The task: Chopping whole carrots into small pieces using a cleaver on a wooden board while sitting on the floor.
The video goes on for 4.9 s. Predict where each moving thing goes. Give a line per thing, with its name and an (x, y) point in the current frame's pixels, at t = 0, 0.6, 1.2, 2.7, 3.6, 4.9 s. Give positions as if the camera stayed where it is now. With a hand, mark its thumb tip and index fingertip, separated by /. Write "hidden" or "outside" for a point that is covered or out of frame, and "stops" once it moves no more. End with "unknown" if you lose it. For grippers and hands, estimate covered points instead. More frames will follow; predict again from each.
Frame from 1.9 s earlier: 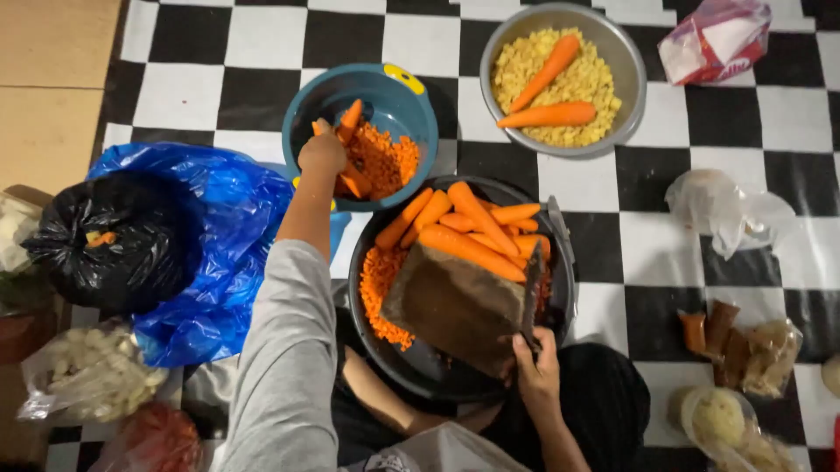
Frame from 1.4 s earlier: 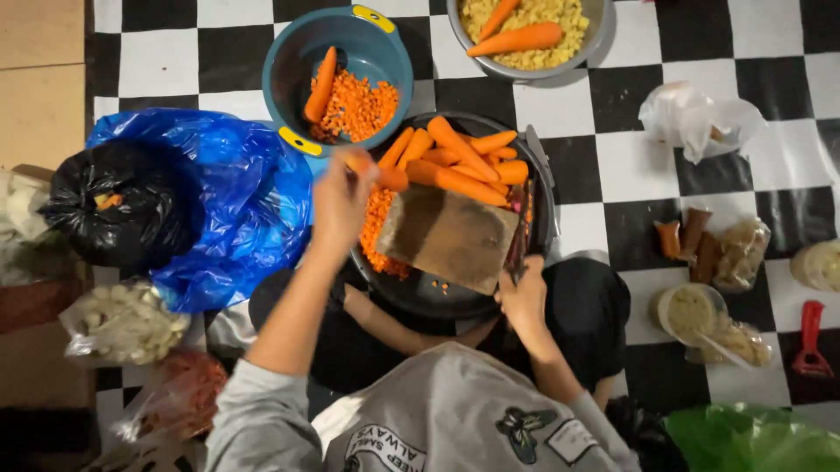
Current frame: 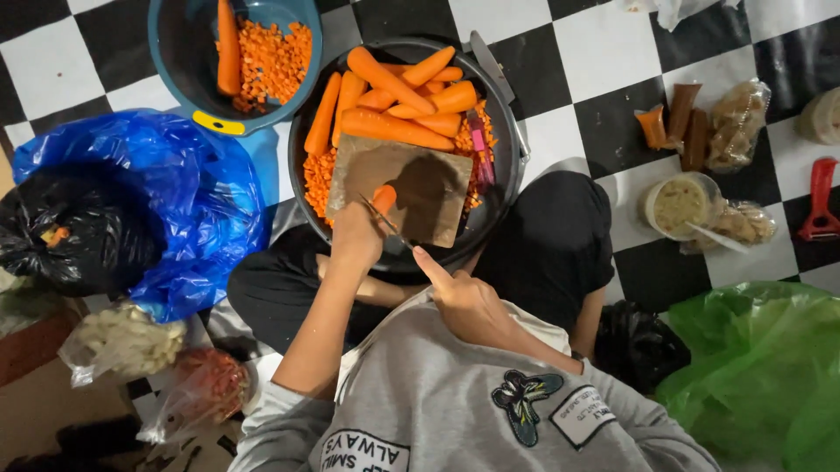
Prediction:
dark-handled cleaver: (390, 226) (386, 215) (395, 214) (423, 228) (406, 214) (438, 183)
small pink knife: (480, 151) (480, 151) (480, 151) (481, 137) (428, 233) (370, 228)
peeled carrot: (382, 201) (383, 203) (381, 207) (364, 201) (363, 202) (369, 197)
left hand: (381, 222)/(374, 229) (379, 221)/(375, 229) (378, 216)/(375, 232) (361, 216)/(359, 207) (356, 216)/(356, 212) (369, 214)/(373, 215)
right hand: (449, 278)/(412, 248) (431, 264)/(401, 234) (435, 257)/(407, 231) (475, 154)/(487, 147) (419, 251)/(440, 230) (382, 234)/(396, 238)

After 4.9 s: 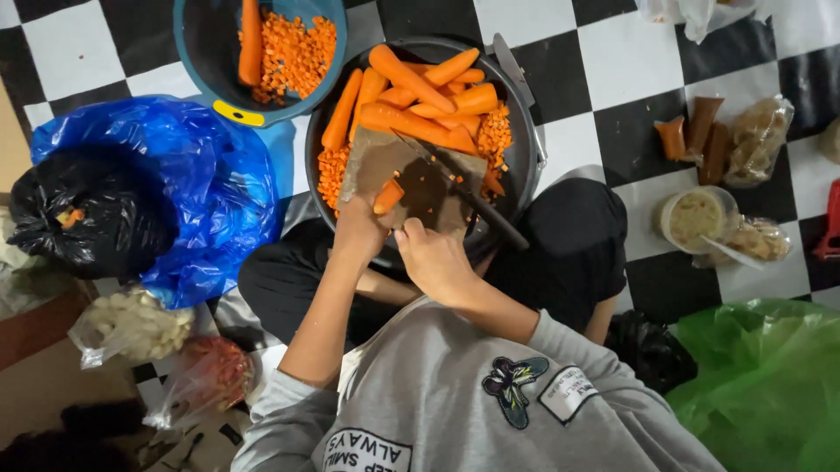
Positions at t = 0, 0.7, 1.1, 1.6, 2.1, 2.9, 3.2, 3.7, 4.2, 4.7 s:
small pink knife: (391, 228) (387, 215) (387, 213) (398, 210) (401, 210) (398, 192) (398, 193) (401, 210) (379, 228) (381, 226)
peeled carrot: (387, 198) (392, 196) (393, 197) (394, 197) (393, 199) (367, 171) (373, 170) (365, 214) (372, 213) (376, 211)
left hand: (387, 214)/(390, 216) (393, 211)/(386, 213) (390, 212)/(382, 213) (388, 214)/(383, 209) (389, 211)/(386, 209) (365, 163)/(349, 159) (381, 161)/(368, 162) (360, 194)/(370, 196) (369, 198)/(369, 202) (373, 203)/(363, 198)
right hand: (399, 235)/(412, 239) (403, 238)/(410, 243) (410, 235)/(411, 234) (407, 228)/(412, 230) (401, 222)/(406, 222) (409, 201)/(409, 190) (412, 198)/(414, 194) (417, 213)/(418, 208) (402, 242)/(399, 234) (396, 238)/(407, 250)

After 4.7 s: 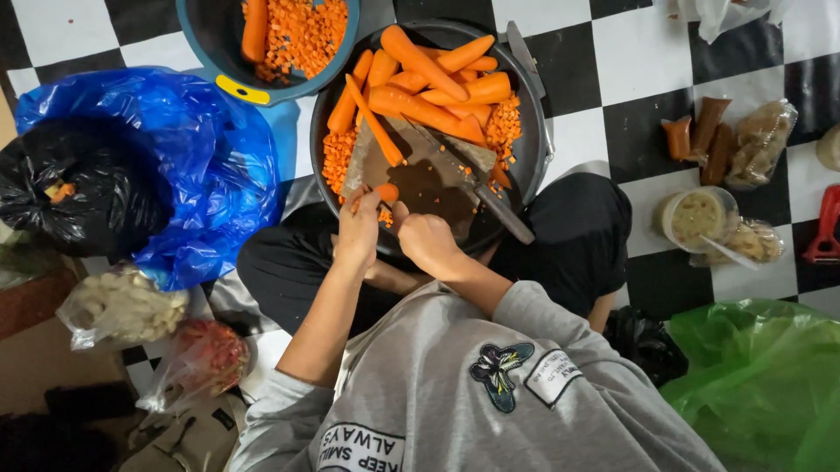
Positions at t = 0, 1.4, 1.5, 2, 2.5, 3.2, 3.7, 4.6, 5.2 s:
dark-handled cleaver: (466, 177) (466, 177) (466, 177) (466, 177) (444, 172) (392, 211) (383, 198) (386, 193) (409, 231)
small pink knife: (390, 206) (393, 209) (390, 211) (501, 139) (445, 190) stops
peeled carrot: (381, 195) (329, 162) (331, 152) (317, 184) stops
short carrot slice: hidden (408, 174) (408, 174) (413, 166) (392, 178) (400, 195) (396, 186) (396, 181) (404, 189)
left hand: (375, 190)/(365, 186) (335, 155)/(323, 140) (358, 165)/(339, 140) (403, 181)/(395, 174) (379, 176)/(381, 166) (389, 188)/(387, 168) (389, 187)/(389, 177) (388, 186)/(390, 177) (400, 175)/(380, 169)
right hand: (397, 226)/(408, 239) (412, 212)/(424, 204) (410, 210)/(429, 207) (508, 148)/(526, 148) (469, 193)/(476, 186) (443, 246)/(426, 208) (429, 237)/(412, 199) (431, 241)/(412, 200) (480, 275)/(444, 243)

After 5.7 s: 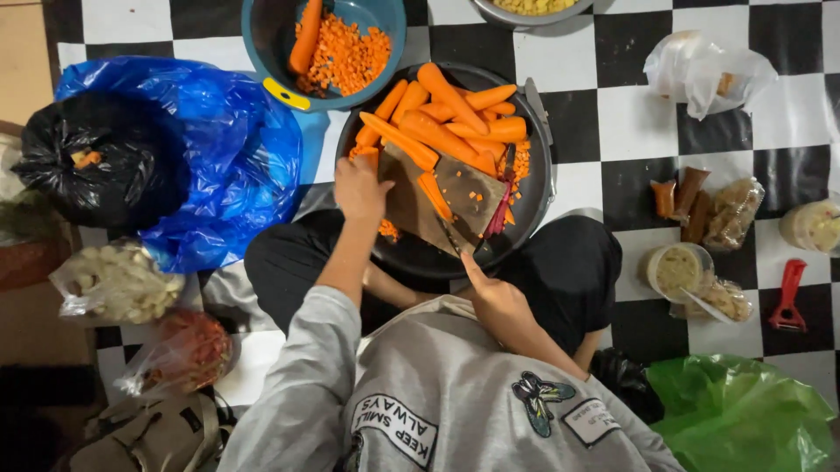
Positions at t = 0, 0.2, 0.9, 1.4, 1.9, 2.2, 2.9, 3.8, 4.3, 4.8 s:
dark-handled cleaver: (449, 235) (439, 229) (414, 194) (414, 193) (448, 248) (423, 203) (425, 209) (427, 204) (430, 215) (425, 200)
peeled carrot: (365, 163) (361, 177) (403, 186) (406, 183) (413, 190) (414, 186) stops
left hand: (390, 184)/(358, 162) (362, 179)/(352, 174) (391, 190)/(390, 171) (397, 189)/(396, 175) (395, 185)/(392, 178) (396, 186)/(394, 195) (395, 187)/(395, 195) (401, 188)/(396, 189) (400, 186)/(396, 183) (396, 183)/(399, 188)
right hand: (484, 293)/(464, 253) (468, 285)/(454, 245) (438, 238)/(423, 201) (442, 236)/(427, 198) (487, 304)/(466, 268) (444, 252)/(432, 214) (456, 261)/(439, 229) (459, 261)/(442, 224) (459, 265)/(442, 227) (456, 257)/(439, 219)

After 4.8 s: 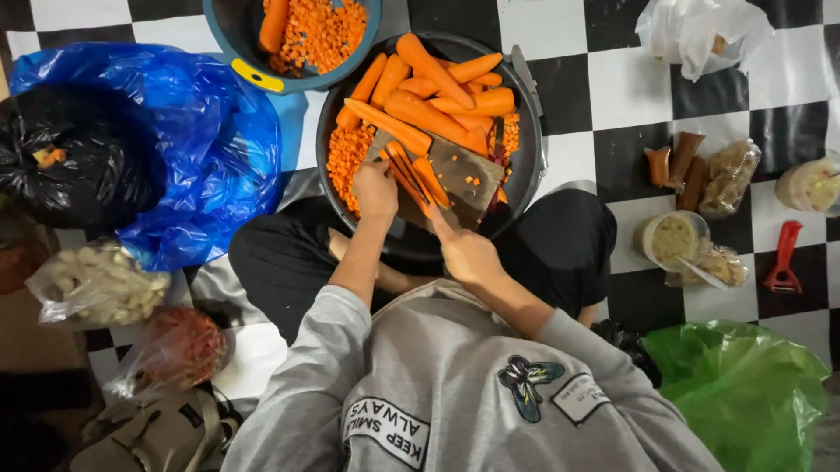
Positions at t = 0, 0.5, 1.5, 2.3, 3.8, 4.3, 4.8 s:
dark-handled cleaver: (419, 185) (407, 179) (457, 228) (460, 220) (456, 217) (438, 188) (433, 184)
peeled carrot: (406, 176) (401, 169) (405, 190) (385, 165) (390, 164) (400, 173) (398, 174)
short carrot slice: (432, 182) (432, 182) (432, 182) (407, 165) hidden hidden hidden
left hand: (387, 169)/(391, 174) (384, 170)/(386, 184) (406, 176)/(369, 157) (427, 175)/(411, 183) (396, 176)/(376, 170) (394, 175)/(382, 175) (401, 181)/(382, 171)
right hand: (452, 245)/(434, 206) (434, 227)/(416, 189) (493, 280)/(468, 249) (477, 267)/(469, 230) (476, 264)/(471, 225) (470, 235)/(459, 204) (473, 231)/(451, 197)

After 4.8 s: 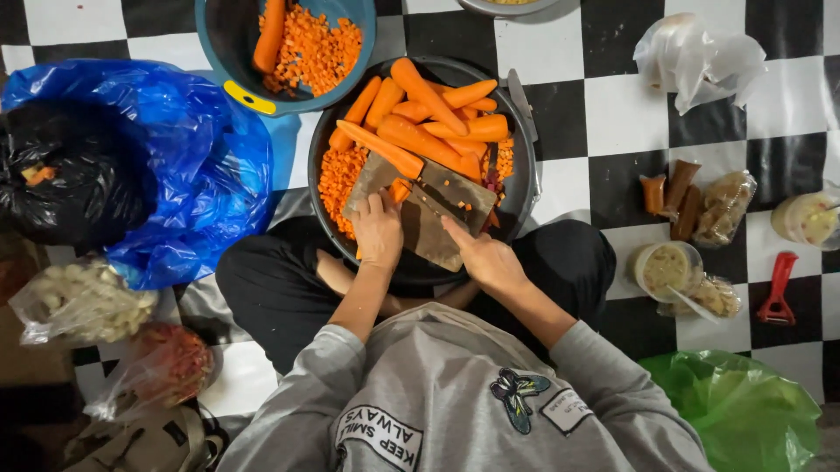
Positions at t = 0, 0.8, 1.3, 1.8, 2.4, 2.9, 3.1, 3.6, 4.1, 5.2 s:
dark-handled cleaver: (432, 203) (429, 202) (419, 195) (429, 205) (423, 203) (417, 203) (414, 203) (415, 211) (423, 220) (411, 219)
peeled carrot: (398, 193) (396, 191) (396, 191) (396, 192) (393, 192) (393, 193) (392, 193) (386, 198) (386, 199) (383, 205)
left hand: (401, 199)/(382, 189) (399, 204)/(382, 190) (401, 200)/(384, 191) (403, 204)/(383, 190) (398, 202)/(383, 188) (387, 198)/(382, 187) (388, 198)/(380, 188) (386, 204)/(378, 189) (391, 207)/(376, 191) (379, 211)/(373, 202)
right hand: (470, 249)/(449, 216) (472, 243)/(449, 215) (463, 238)/(437, 207) (467, 253)/(449, 217) (463, 247)/(441, 214) (458, 245)/(436, 212) (451, 246)/(430, 212) (455, 253)/(434, 221) (462, 260)/(443, 229) (452, 260)/(432, 230)

